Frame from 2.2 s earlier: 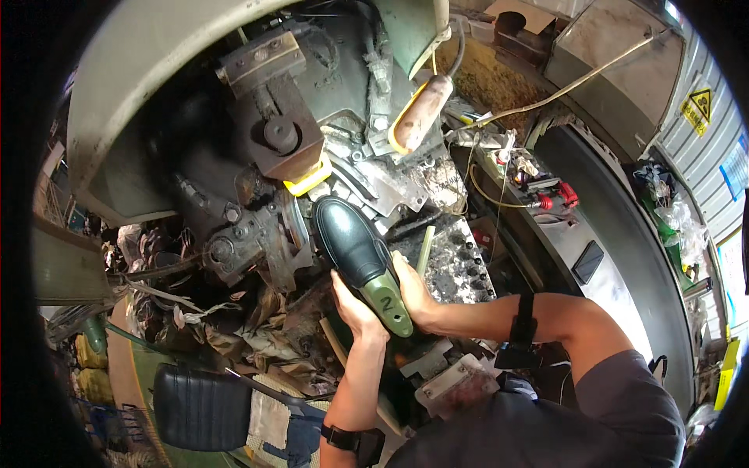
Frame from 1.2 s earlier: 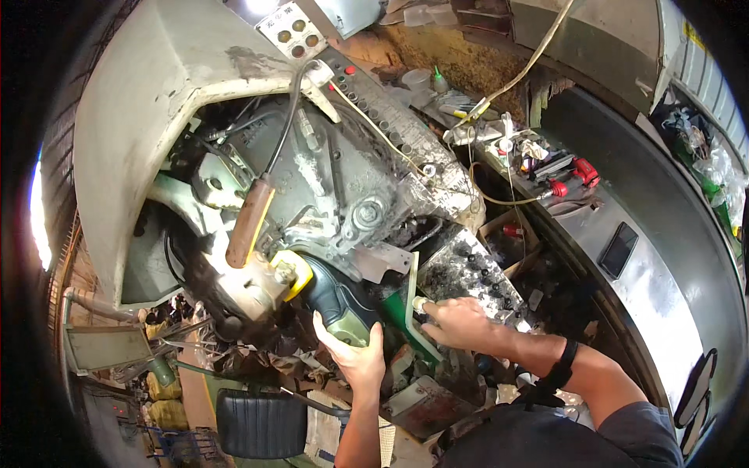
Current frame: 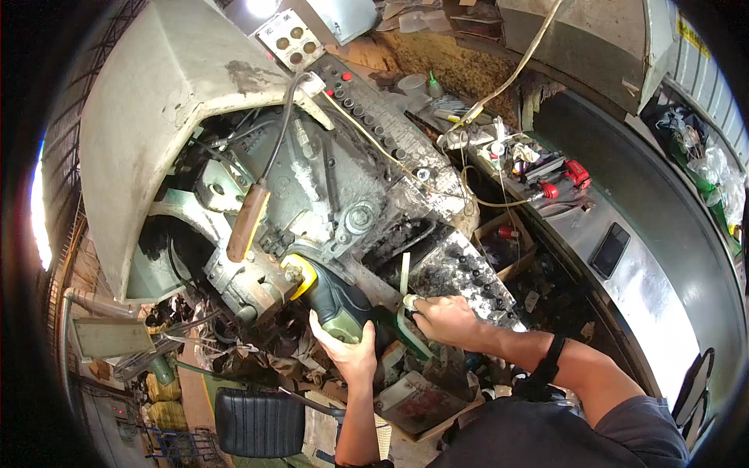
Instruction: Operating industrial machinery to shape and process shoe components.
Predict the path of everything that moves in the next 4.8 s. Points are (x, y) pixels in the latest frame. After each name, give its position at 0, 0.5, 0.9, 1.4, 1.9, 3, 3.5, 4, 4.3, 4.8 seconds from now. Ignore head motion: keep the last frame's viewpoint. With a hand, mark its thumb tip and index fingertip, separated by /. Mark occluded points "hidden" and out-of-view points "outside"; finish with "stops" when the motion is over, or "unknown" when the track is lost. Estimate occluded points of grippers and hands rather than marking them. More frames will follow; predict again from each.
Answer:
black leather shoe on green last: (332, 304) (334, 303) (335, 301) (340, 306) (348, 311) (410, 396) (531, 390) (650, 337) (675, 321) (678, 306)
right hand: (418, 316)/(420, 308) (418, 315)/(420, 308) (422, 312)/(425, 307) (411, 303)/(408, 289) (373, 304)/(365, 267) (498, 413)/(476, 365) (580, 409)/(562, 364) (667, 368)/(651, 332) (684, 350)/(662, 332) (689, 344)/(670, 327)

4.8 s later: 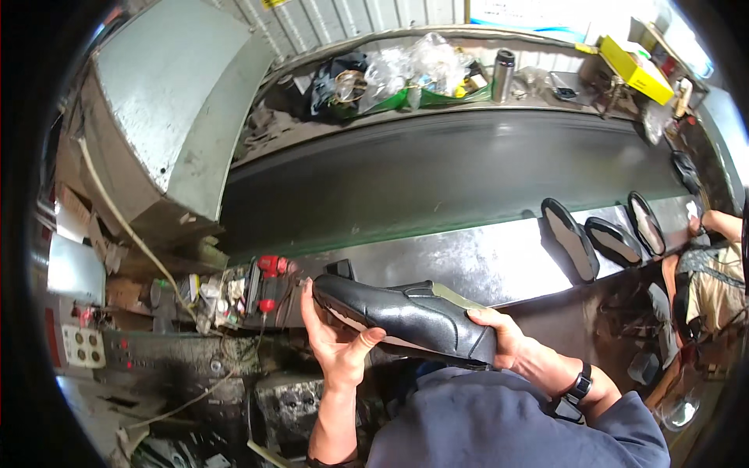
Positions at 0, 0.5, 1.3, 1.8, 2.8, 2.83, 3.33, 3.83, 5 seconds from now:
black leather shoe on green last: (405, 319) (388, 309) (367, 311) (370, 315) (370, 286) (371, 285) (405, 299) (440, 316) (372, 264)
left hand: (385, 331)/(310, 278) (365, 319)/(311, 263) (304, 267)/(292, 258) (269, 276)/(288, 259) (261, 247)/(289, 233) (258, 248)/(288, 232) (390, 326)/(302, 265) (317, 316)/(360, 271) (351, 303)/(354, 280)
right hand: (473, 312)/(443, 307) (464, 314)/(439, 306) (428, 329)/(427, 292) (441, 319)/(439, 284) (427, 316)/(440, 271) (428, 315)/(440, 271) (469, 279)/(439, 283) (491, 271)/(463, 240) (425, 347)/(409, 260)

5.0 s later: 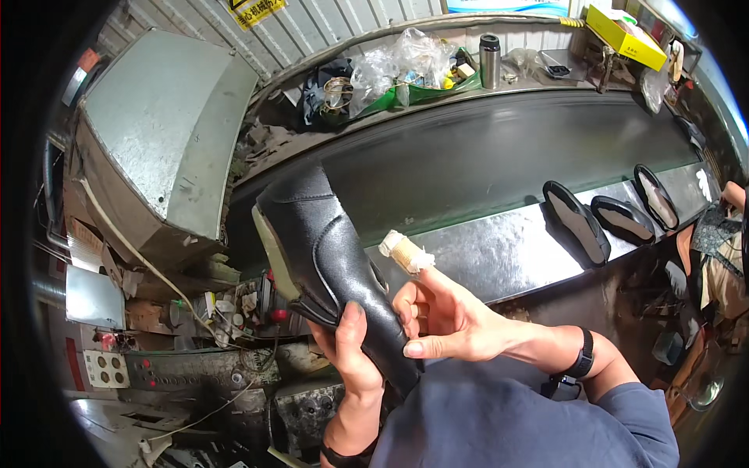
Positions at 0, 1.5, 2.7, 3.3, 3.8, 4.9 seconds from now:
black leather shoe on green last: (334, 271) (344, 285) (550, 133) (594, 136) stops
black leather shoe on last with white insole: (576, 222) (576, 222) (576, 222) (516, 206) (470, 317) (451, 312)
left hand: (337, 310)/(342, 287) (349, 318)/(356, 292) (382, 318)/(377, 309) (409, 276)/(403, 265) (472, 355)/(460, 289) (438, 262)/(440, 245)
right hand: (406, 350)/(387, 263) (409, 334)/(399, 248) (559, 165)/(584, 139) (533, 192)/(548, 156) (467, 300)/(470, 254) (440, 221)/(426, 249)

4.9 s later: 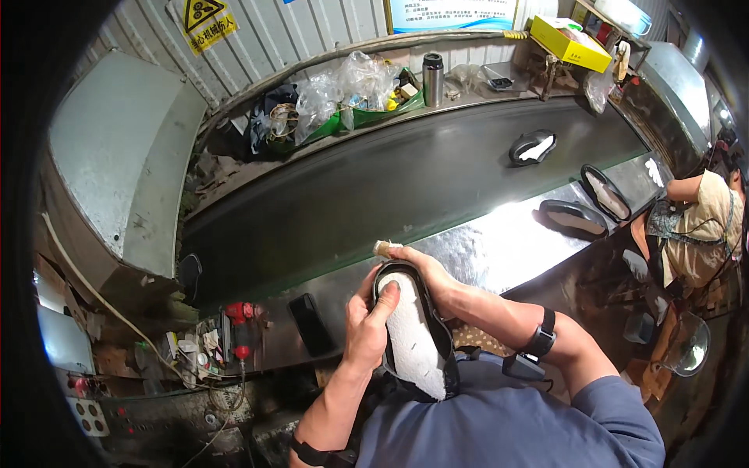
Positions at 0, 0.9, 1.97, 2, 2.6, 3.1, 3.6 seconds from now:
black leather shoe on last with white insole: (413, 331) (418, 328) (414, 327) (411, 330) (403, 335) (398, 332) (389, 332)
left hand: (395, 284)/(395, 266) (399, 299)/(365, 267) (393, 337)/(399, 310) (379, 320)/(397, 297) (344, 292)/(379, 276) (337, 289)/(377, 269) (357, 293)/(371, 276)
right hand: (392, 243)/(381, 271) (405, 245)/(389, 269) (413, 243)/(392, 266) (410, 245)/(387, 269) (384, 295)/(401, 246) (408, 257)/(406, 232) (403, 302)/(402, 261)

